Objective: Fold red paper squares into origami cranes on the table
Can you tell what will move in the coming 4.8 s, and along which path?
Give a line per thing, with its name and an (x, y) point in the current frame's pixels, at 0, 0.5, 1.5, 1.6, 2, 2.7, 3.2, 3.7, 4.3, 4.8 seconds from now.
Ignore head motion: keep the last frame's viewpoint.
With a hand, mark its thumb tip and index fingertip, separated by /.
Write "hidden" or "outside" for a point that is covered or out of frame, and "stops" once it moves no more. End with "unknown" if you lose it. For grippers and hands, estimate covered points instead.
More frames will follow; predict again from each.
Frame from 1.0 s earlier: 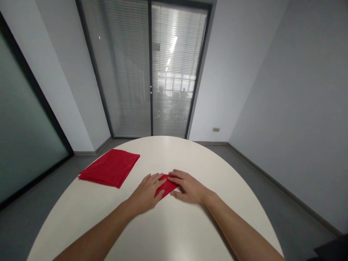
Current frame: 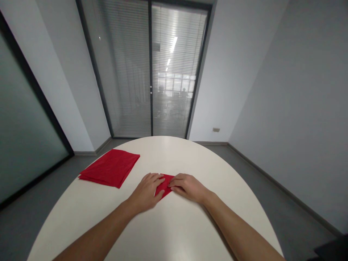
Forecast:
left hand: (163, 190)/(167, 181) (167, 193)/(169, 187) (164, 187)/(166, 189) (163, 186)/(165, 189) (164, 186)/(166, 188) (158, 179)/(162, 178) (154, 175)/(156, 169) (151, 176)/(153, 175) (164, 189)/(167, 180) (162, 189)/(166, 178)
right hand: (172, 188)/(169, 189) (171, 187)/(170, 189) (171, 187)/(167, 187) (171, 188)/(167, 186) (172, 184)/(170, 186) (175, 177)/(177, 164) (177, 179)/(174, 164) (177, 184)/(167, 173) (173, 190)/(163, 188) (171, 189)/(169, 175)

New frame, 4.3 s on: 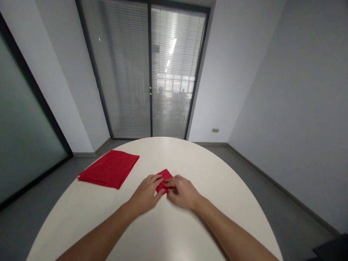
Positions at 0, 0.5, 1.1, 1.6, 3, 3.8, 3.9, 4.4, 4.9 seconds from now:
left hand: (163, 189)/(166, 181) (161, 190)/(165, 178) (162, 191)/(165, 179) (161, 190)/(163, 177) (158, 187)/(166, 182) (160, 190)/(166, 186) (160, 190)/(166, 187) (159, 190)/(163, 191) (155, 185)/(157, 175)
right hand: (171, 190)/(162, 188) (170, 189)/(167, 175) (171, 188)/(171, 175) (167, 191)/(165, 177) (173, 198)/(168, 180) (173, 188)/(171, 190) (173, 190)/(170, 191) (168, 192)/(162, 181) (167, 202)/(160, 184)

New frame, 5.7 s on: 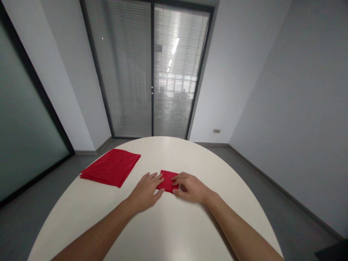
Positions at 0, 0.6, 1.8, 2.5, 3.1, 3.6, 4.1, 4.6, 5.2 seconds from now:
left hand: (163, 189)/(165, 180) (164, 189)/(166, 186) (161, 185)/(168, 179) (158, 188)/(171, 186) (164, 191)/(171, 190) (165, 192)/(173, 186) (165, 191)/(171, 182) (164, 192)/(168, 181) (164, 194)/(166, 184)
right hand: (175, 191)/(173, 188) (174, 185)/(175, 188) (177, 180)/(173, 174) (179, 181)/(172, 181) (174, 184)/(171, 184) (173, 185)/(168, 180) (173, 192)/(166, 178) (179, 184)/(172, 186) (174, 186)/(172, 189)

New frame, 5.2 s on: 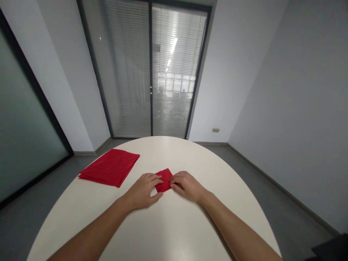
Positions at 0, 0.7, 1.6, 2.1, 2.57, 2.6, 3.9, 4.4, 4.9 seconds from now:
left hand: (161, 193)/(164, 183) (157, 183)/(161, 181) (156, 181)/(163, 178) (163, 189)/(167, 177) (164, 191)/(168, 177) (164, 191)/(168, 177) (162, 186)/(166, 173) (164, 189)/(169, 181) (164, 189)/(171, 183)
right hand: (172, 185)/(170, 188) (172, 183)/(168, 184) (165, 196)/(160, 180) (166, 198)/(167, 175) (165, 192)/(167, 174) (164, 193)/(167, 175) (166, 188)/(168, 173) (174, 183)/(173, 178) (173, 184)/(168, 172)

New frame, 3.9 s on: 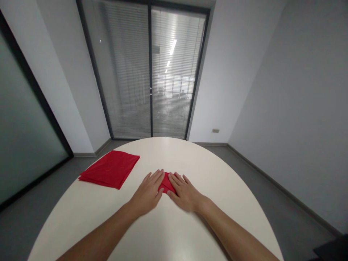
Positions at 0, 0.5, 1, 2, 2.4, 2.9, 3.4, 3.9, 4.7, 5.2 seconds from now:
left hand: (162, 189)/(166, 175) (164, 192)/(170, 184) (165, 192)/(171, 186) (158, 184)/(162, 175) (161, 185)/(167, 179) (163, 185)/(165, 188) (162, 184)/(164, 188) (162, 185)/(165, 188) (163, 182)/(164, 183) (159, 181)/(161, 182)
right hand: (167, 191)/(168, 175) (174, 186)/(174, 181) (174, 187)/(168, 175) (170, 192)/(166, 178) (171, 192)/(166, 179) (173, 188)/(167, 173) (175, 185)/(168, 172) (178, 184)/(169, 179) (178, 175)/(176, 176) (176, 178)/(175, 176)

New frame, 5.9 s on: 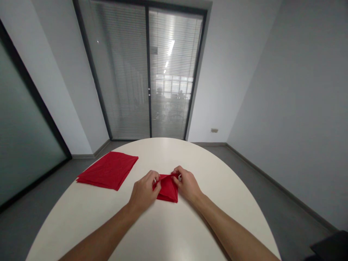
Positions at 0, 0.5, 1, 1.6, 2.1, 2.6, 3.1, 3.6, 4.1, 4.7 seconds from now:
left hand: (156, 182)/(158, 182) (154, 180)/(154, 177) (153, 176)/(150, 166) (153, 171)/(150, 167) (152, 171)/(148, 167) (146, 171)/(146, 168) (159, 187)/(162, 176) (153, 184)/(155, 174) (159, 188)/(164, 176) (156, 185)/(158, 175)
right hand: (175, 178)/(173, 175) (170, 180)/(169, 172) (165, 193)/(163, 173) (163, 193)/(163, 174) (165, 195)/(160, 176) (165, 193)/(156, 184) (168, 190)/(159, 182) (157, 204)/(158, 183) (160, 204)/(159, 181) (166, 200)/(163, 180)

